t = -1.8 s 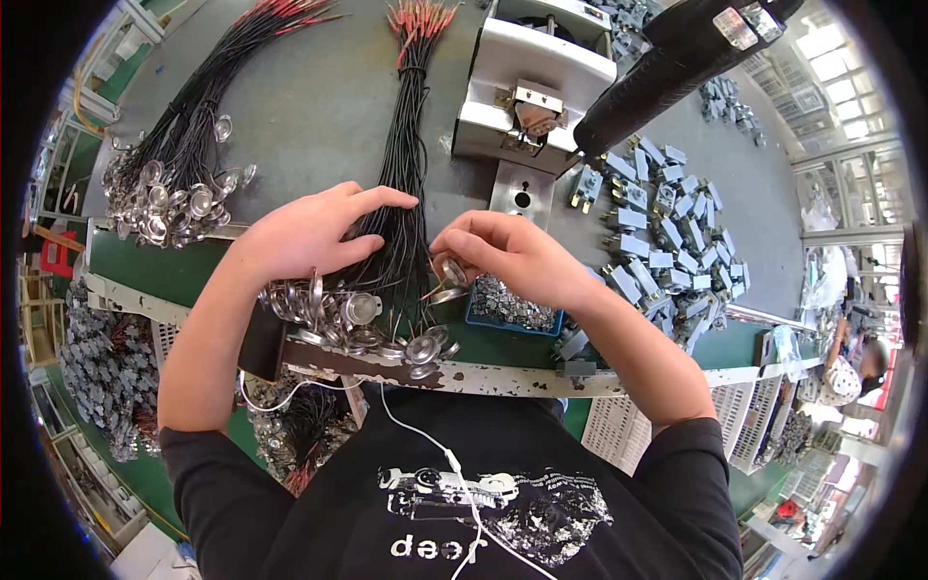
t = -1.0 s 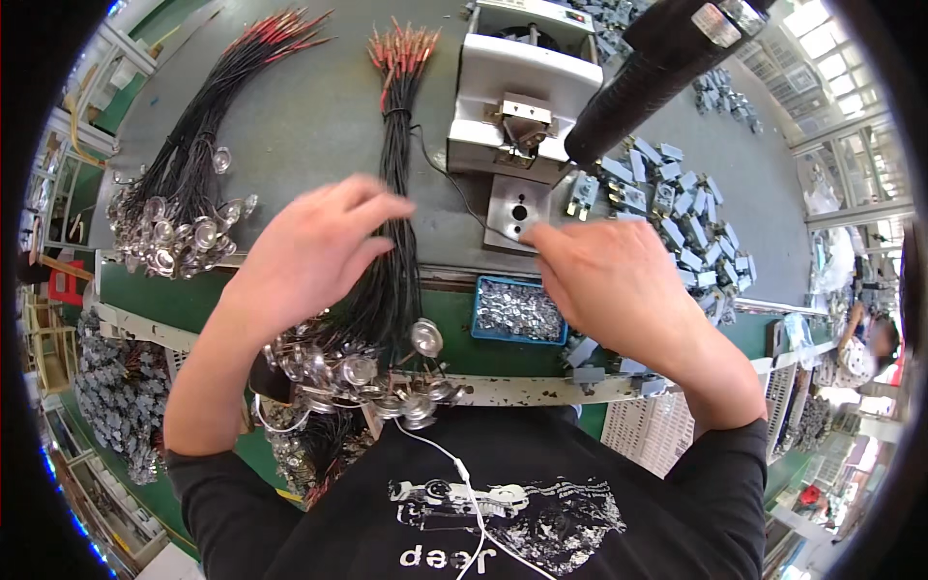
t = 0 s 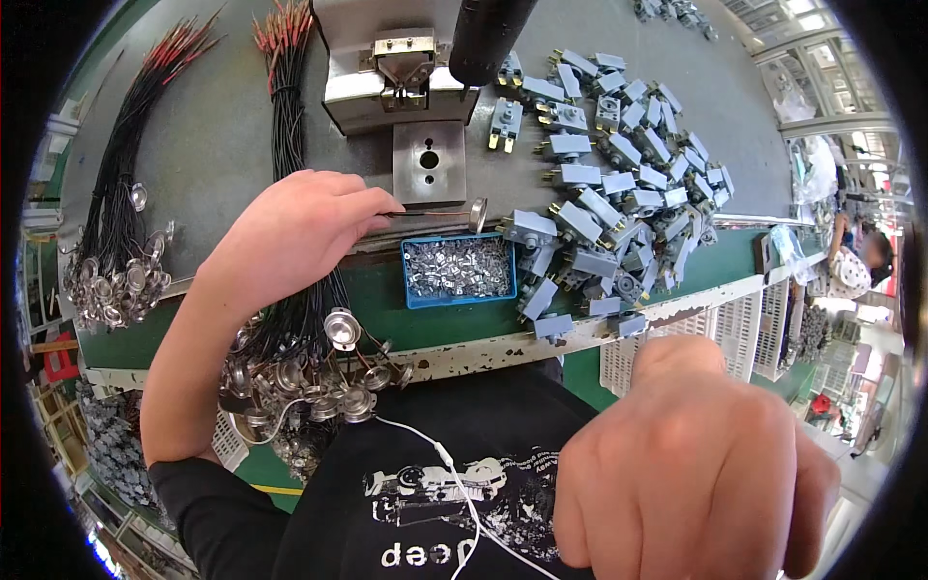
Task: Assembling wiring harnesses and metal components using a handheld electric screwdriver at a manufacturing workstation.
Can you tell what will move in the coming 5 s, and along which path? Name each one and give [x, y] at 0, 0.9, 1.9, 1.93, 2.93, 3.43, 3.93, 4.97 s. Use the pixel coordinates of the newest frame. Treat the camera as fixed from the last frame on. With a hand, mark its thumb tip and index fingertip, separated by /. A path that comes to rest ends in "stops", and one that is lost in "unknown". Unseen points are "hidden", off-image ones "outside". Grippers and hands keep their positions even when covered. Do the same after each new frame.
black wire with metal disc: [470, 215] [441, 156] [452, 192] [453, 191] [415, 220] [414, 219] [405, 234] [407, 205]
gray-blue switch housing: [505, 122] [505, 122] [505, 122] [505, 122] [505, 122] [504, 120] [445, 173] [420, 152]
left hand: [366, 229]/[383, 211] [359, 171]/[354, 161] [373, 205]/[395, 190] [370, 204]/[395, 189] [390, 258]/[414, 224] [388, 245]/[402, 218] [377, 263]/[398, 237] [383, 227]/[397, 198]
right hand: [740, 578]/outside [459, 151]/[432, 125] [446, 222]/[424, 171] [445, 223]/[422, 173] [464, 207]/[448, 152] [538, 156]/[501, 134] [448, 197]/[433, 174] [475, 159]/[450, 113]

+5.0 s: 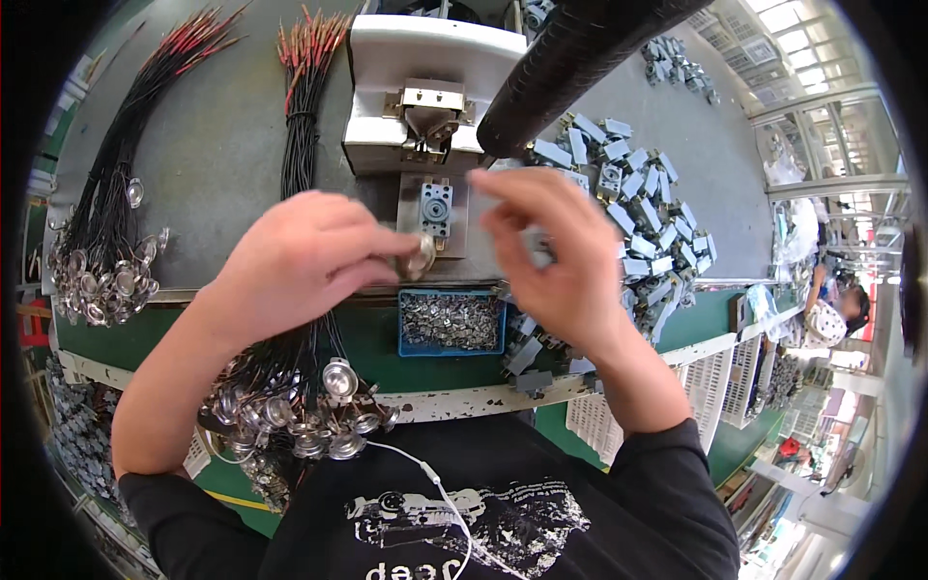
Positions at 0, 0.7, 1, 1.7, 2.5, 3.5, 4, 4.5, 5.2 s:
black electric screwdriver: [566, 61] [566, 78] [523, 31] [448, 54] [557, 40] [528, 38] [521, 60] [516, 112] outside
black wire with metal disc: [418, 257] [442, 211] [438, 210] [446, 208] [441, 215] [441, 210] [441, 218] [437, 207] [437, 207]
left hand: [391, 275]/[409, 249] [422, 232]/[424, 208] [425, 235]/[419, 212] [430, 236]/[430, 207] [423, 237]/[423, 211] [423, 234]/[419, 213] [426, 244]/[425, 221] [433, 325]/[440, 320] [438, 345]/[454, 341]
right hand: [492, 223]/[478, 177] outside outside outside outside [408, 62]/outside [391, 72]/outside [536, 40]/outside unknown

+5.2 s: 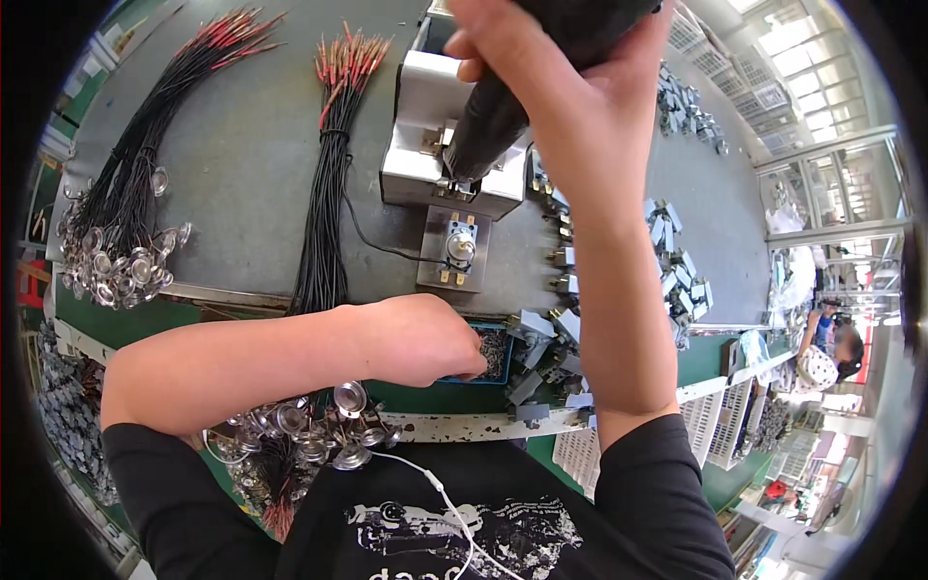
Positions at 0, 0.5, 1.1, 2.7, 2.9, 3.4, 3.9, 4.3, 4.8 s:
black electric screwdriver: [529, 65] [566, 142] [665, 202] [627, 188] [609, 181] [712, 208] [604, 97] stops
black wire with metal disc: [460, 246] [471, 247] [458, 256] [456, 251] [454, 251] [454, 279] [258, 81] [286, 91] [286, 91]
gray-blue switch housing: [460, 245] [460, 245] [460, 245] [460, 245] [460, 245] [454, 272] [277, 18] [316, 41] [316, 41]
gray-blue switch housing: hidden hidden hidden hidden hidden hidden hidden [576, 255] [500, 253]
left hand: [444, 372]/[459, 369] [442, 259]/[443, 251] [453, 271]/[446, 243] [449, 271]/[452, 227] [449, 273]/[454, 230] [439, 303]/[457, 266] [253, 15]/outside [256, 81]/[277, 51] [339, 281]/[340, 272]
right hand: [482, 6]/outside [555, 14]/outside [568, 135]/[619, 94] [467, 178]/[486, 140] [466, 188]/[481, 156] [667, 180]/[671, 88] [651, 198]/[704, 177] [569, 268]/[572, 239] [546, 230]/[502, 207]

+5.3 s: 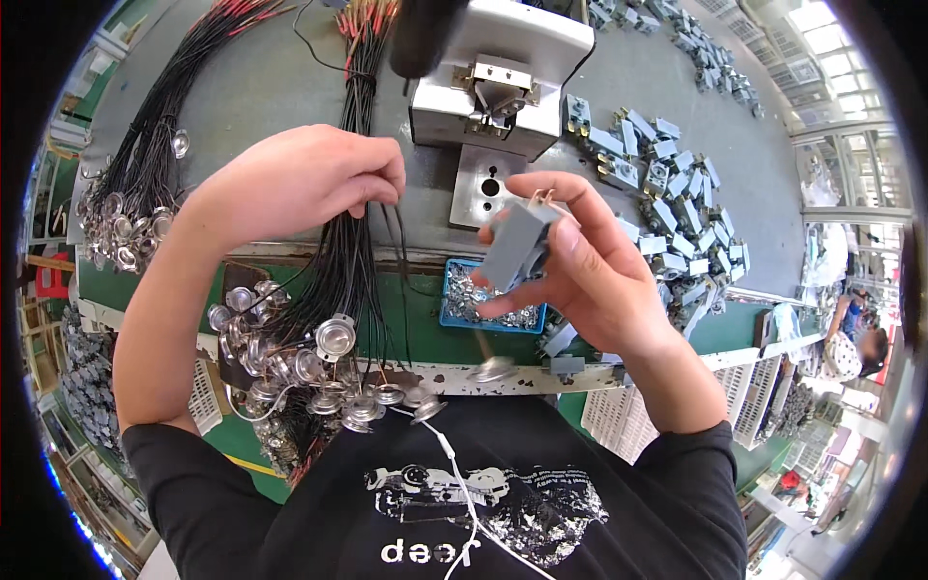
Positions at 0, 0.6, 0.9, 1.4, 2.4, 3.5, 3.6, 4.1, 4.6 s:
black wire with metal disc: [492, 370] [493, 409] [484, 365] [497, 311] [522, 196] [524, 228] [524, 226] [476, 255] [494, 176]
gray-blue switch housing: [518, 244] [488, 192] [493, 186] stops
left hand: [385, 202]/[376, 196] [382, 303]/[384, 273] [388, 261]/[386, 233] [415, 269]/[420, 241] [403, 201]/[422, 182] [441, 208]/[457, 192] [442, 209]/[458, 193] [436, 268]/[450, 275] [470, 197]/[481, 166]
right hand: [545, 226]/[508, 173] [516, 210]/[472, 175] [496, 223]/[487, 175] [489, 318]/[466, 247] [509, 226]/[508, 163] [525, 244]/[505, 192] [523, 240]/[504, 191] [477, 257]/[452, 241] [694, 130]/[696, 79]

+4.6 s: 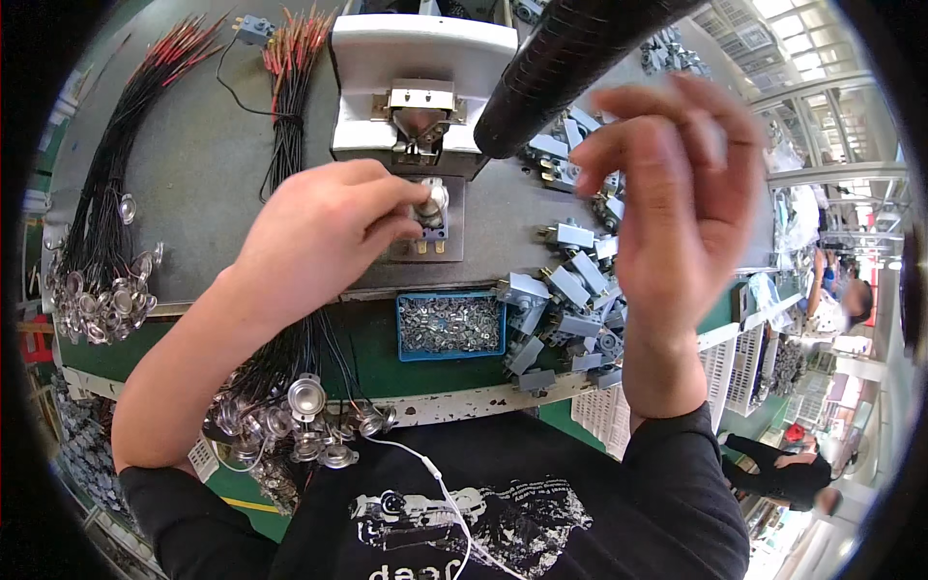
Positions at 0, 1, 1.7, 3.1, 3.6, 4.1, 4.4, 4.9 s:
black electric screwdriver: [566, 61] [501, 36] outside [507, 44] [559, 52] [490, 120] [526, 105] [464, 51]
black wire with metal disc: [432, 203] [433, 226] [437, 214] [439, 221] [432, 220] [433, 214] stops
left hand: [408, 231]/[415, 197] [424, 242]/[412, 220] [425, 244]/[422, 215] [422, 236]/[415, 218] [423, 238]/[419, 219] [418, 235]/[417, 206] [433, 339]/[432, 332] [435, 348]/[448, 339]
right hand: [636, 136]/[634, 75] outside unknown

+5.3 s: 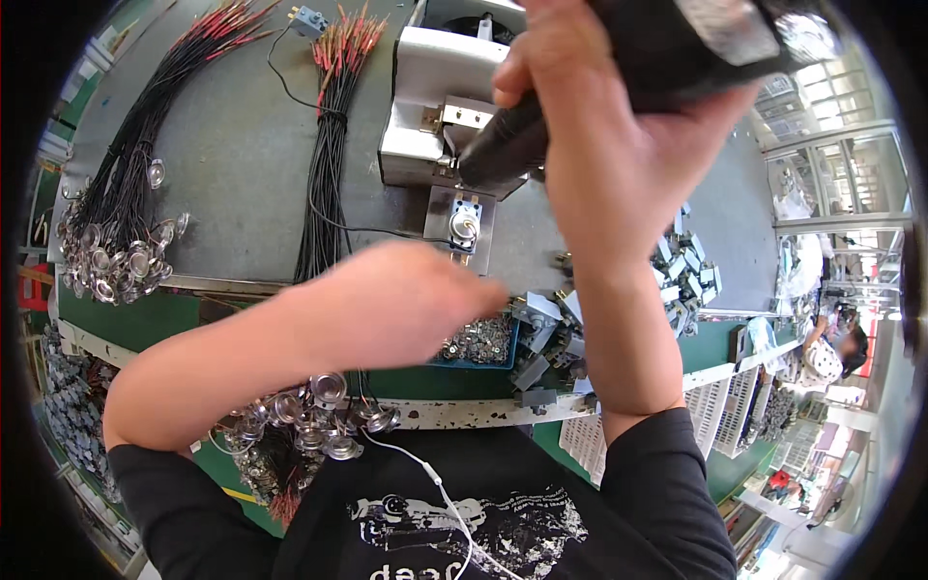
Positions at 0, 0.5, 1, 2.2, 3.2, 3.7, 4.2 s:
black electric screwdriver: [624, 72] [708, 183] [678, 153] [637, 125] [657, 81] stops
black wire with metal disc: [464, 225] [470, 233] [461, 235] [461, 231] [208, 128] [247, 186] [247, 186]
gray-blue switch housing: [464, 226] [464, 226] [464, 226] [464, 226] [217, 33] [207, 125] [207, 125]
gray-blue switch housing: hidden hidden hidden hidden hidden [594, 213] [464, 241]
left hand: [451, 310]/[464, 302] [457, 253]/[449, 238] [458, 251]/[459, 214] [460, 251]/[459, 208] [203, 25]/outside [360, 310]/[363, 292] [372, 335]/[362, 307]
right hand: [506, 5]/outside [563, 125]/[633, 71] [509, 130]/[563, 69] [492, 120]/[509, 85] [601, 204]/[605, 178] [583, 232]/[590, 193] [483, 251]/[475, 221]

